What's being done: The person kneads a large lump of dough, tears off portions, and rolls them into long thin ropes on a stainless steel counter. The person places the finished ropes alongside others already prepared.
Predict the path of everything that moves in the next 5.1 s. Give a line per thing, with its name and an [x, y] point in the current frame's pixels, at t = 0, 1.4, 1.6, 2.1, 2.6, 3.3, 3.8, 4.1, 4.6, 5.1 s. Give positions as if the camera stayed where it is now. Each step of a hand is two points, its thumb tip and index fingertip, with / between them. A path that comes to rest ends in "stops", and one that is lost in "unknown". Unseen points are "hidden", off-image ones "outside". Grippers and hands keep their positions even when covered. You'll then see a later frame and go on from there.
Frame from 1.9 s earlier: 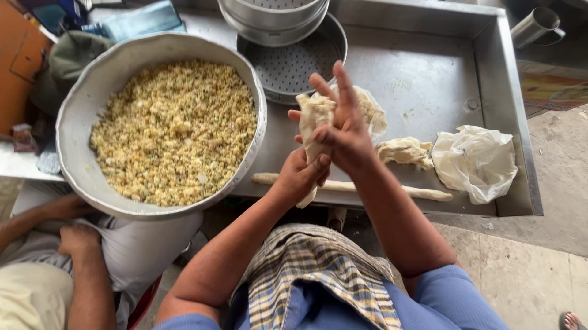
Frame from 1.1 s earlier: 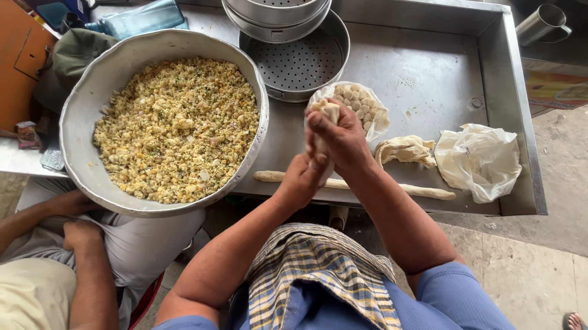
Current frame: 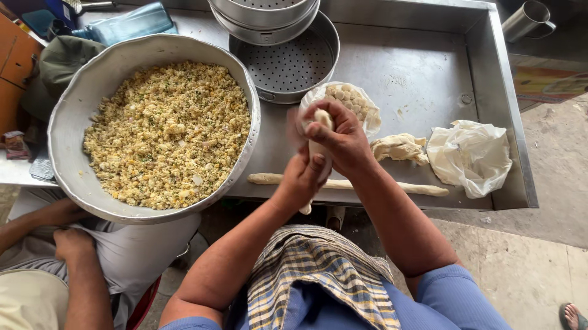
long piece of dough: [317, 154] [319, 178] [305, 166] [311, 162] [316, 170] [305, 170] [313, 170] [320, 179] [321, 176] [322, 183]
left hand: [321, 155]/[324, 172] [322, 193]/[322, 205] [313, 188]/[316, 187] [312, 181]/[316, 174] [319, 189]/[324, 182] [313, 184]/[316, 183] [315, 189]/[322, 182] [325, 191]/[328, 199] [327, 184]/[323, 202] [331, 194]/[328, 203]
right hand: [313, 123]/[307, 113] [321, 145]/[309, 155] [304, 164]/[300, 136] [304, 140]/[308, 129] [319, 134]/[305, 128] [305, 154]/[294, 143] [332, 126]/[312, 118] [323, 148]/[313, 154] [330, 137]/[319, 147] [322, 159]/[312, 164]

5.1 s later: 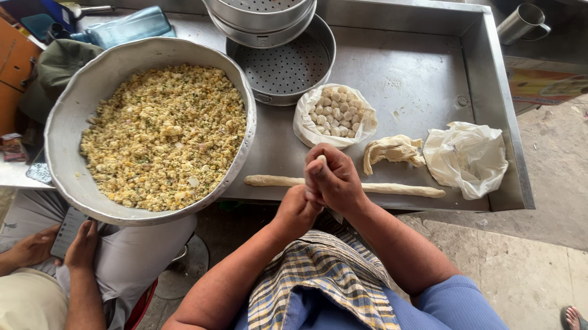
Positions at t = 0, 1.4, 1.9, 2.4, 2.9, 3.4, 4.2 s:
long piece of dough: [319, 183] [335, 160] [331, 166] [345, 164] [374, 158] [392, 152] [424, 167]
left hand: [328, 195]/[325, 204] [336, 201]/[333, 198] [341, 204]/[335, 209] [347, 197]/[340, 196] [344, 210]/[344, 200] [328, 209]/[322, 203] [321, 216]/[315, 207]
right hand: [317, 160]/[308, 165] [358, 117]/[337, 125] [338, 144]/[321, 147] [378, 107]/[357, 111] [449, 90]/[420, 91] [506, 83]/[469, 85] [549, 122]/[516, 119]

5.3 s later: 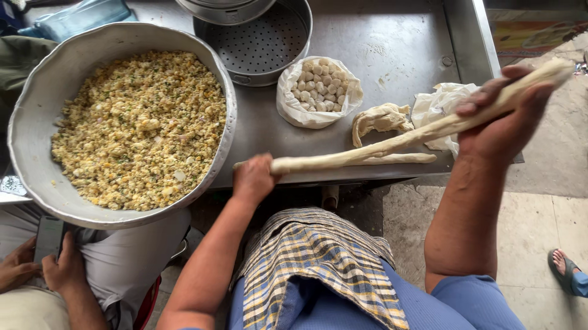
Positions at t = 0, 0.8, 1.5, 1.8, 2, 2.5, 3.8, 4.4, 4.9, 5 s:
long piece of dough: [404, 140] [381, 129] [405, 95] [383, 112] [382, 99] [386, 87] [396, 90] [390, 84] [382, 72] [383, 71]
left hand: [284, 173]/[272, 166] [386, 151]/[382, 140] [404, 96]/[396, 112] [336, 46]/[356, 32] [341, 20]/outside outside [411, 12]/outside [400, 55]/[362, 17] [362, 54]/[378, 30] [375, 52]/[375, 27]
right hand: [547, 92]/[503, 85] [408, 107]/[377, 91] [438, 25]/[413, 45] [412, 36]/[380, 39] [400, 96]/[391, 31] [432, 100]/[395, 32] [451, 56]/[386, 16] [422, 12]/[364, 5] outside outside

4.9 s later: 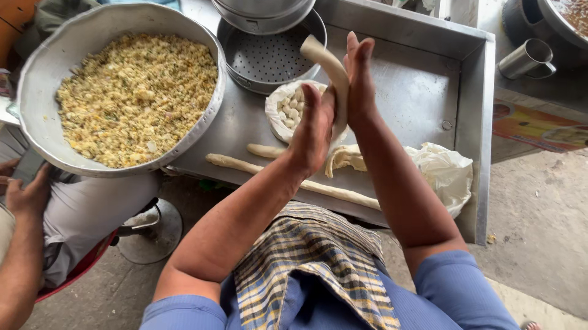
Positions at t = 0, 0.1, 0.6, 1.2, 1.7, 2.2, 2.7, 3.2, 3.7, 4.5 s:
long piece of dough: [339, 119] [339, 118] [342, 139] [334, 138] [334, 141] [340, 157] [337, 156] [334, 151] [336, 145] [339, 150]
left hand: [302, 95]/[345, 82] [308, 96]/[341, 79] [341, 111]/[349, 100] [339, 152]/[340, 143] [334, 147]/[342, 140] [343, 179]/[335, 181] [343, 171]/[340, 172] [333, 170]/[328, 173] [347, 160]/[351, 148] [341, 170]/[334, 177]
right hand: [370, 51]/[353, 38] [376, 56]/[351, 44] [372, 80]/[360, 90] [339, 81]/[339, 73] [351, 89]/[335, 87] [388, 96]/[363, 102] [354, 119]/[346, 129] [389, 88]/[366, 92] [358, 103]/[340, 117] [351, 163]/[327, 145]

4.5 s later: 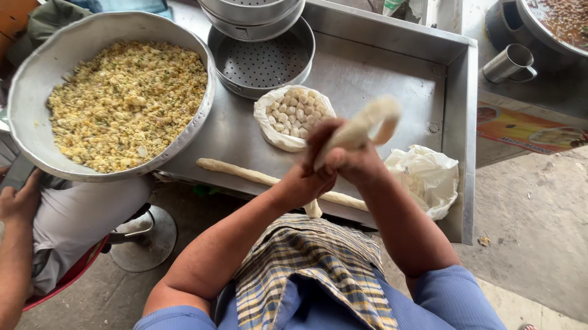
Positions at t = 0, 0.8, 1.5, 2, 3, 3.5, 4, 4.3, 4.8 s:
long piece of dough: [329, 151] [340, 150] [340, 145] [345, 161] [373, 151] [358, 153] [367, 149] [346, 164] [321, 160]
left hand: [333, 170]/[327, 178] [355, 176]/[356, 164] [346, 166]/[337, 179] [343, 194]/[333, 196] [323, 197]/[319, 195] [339, 199]/[329, 192] [318, 188]/[312, 185] [281, 179]/[271, 183] [263, 177]/[245, 173]
right hand: [340, 162]/[317, 146] [350, 112]/[336, 116] [347, 145]/[330, 132] [407, 103]/[383, 114] [464, 98]/[429, 102] [417, 113]/[392, 105] [443, 107]/[415, 103] [390, 142]/[378, 134] [354, 150]/[350, 140]

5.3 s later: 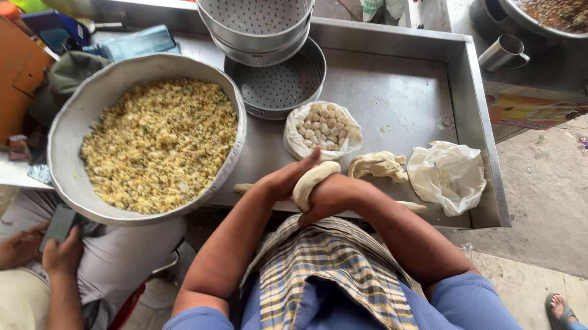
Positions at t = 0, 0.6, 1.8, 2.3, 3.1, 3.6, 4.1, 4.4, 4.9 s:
long piece of dough: [311, 179] [252, 136] [314, 182] [308, 182] [309, 180] [327, 180] stops
folded lump of dough: [378, 165] [378, 165] [378, 165] [378, 165] [378, 165] [369, 161] [357, 141] [309, 158] [312, 157]
left hand: [313, 150]/[332, 174] [171, 66]/[206, 47] [254, 164]/[255, 165] [253, 174]/[247, 169] [265, 180]/[261, 167] [306, 190]/[305, 185] [309, 160]/[319, 138] [315, 145]/[318, 134] [320, 138]/[319, 135]
right hand: [303, 223]/[305, 209] [316, 200]/[316, 195] [384, 198]/[390, 188] [383, 196]/[389, 188] [319, 209]/[317, 192] [375, 173]/[377, 154] [374, 158]/[383, 141] [326, 199]/[336, 165] [322, 176]/[307, 146]

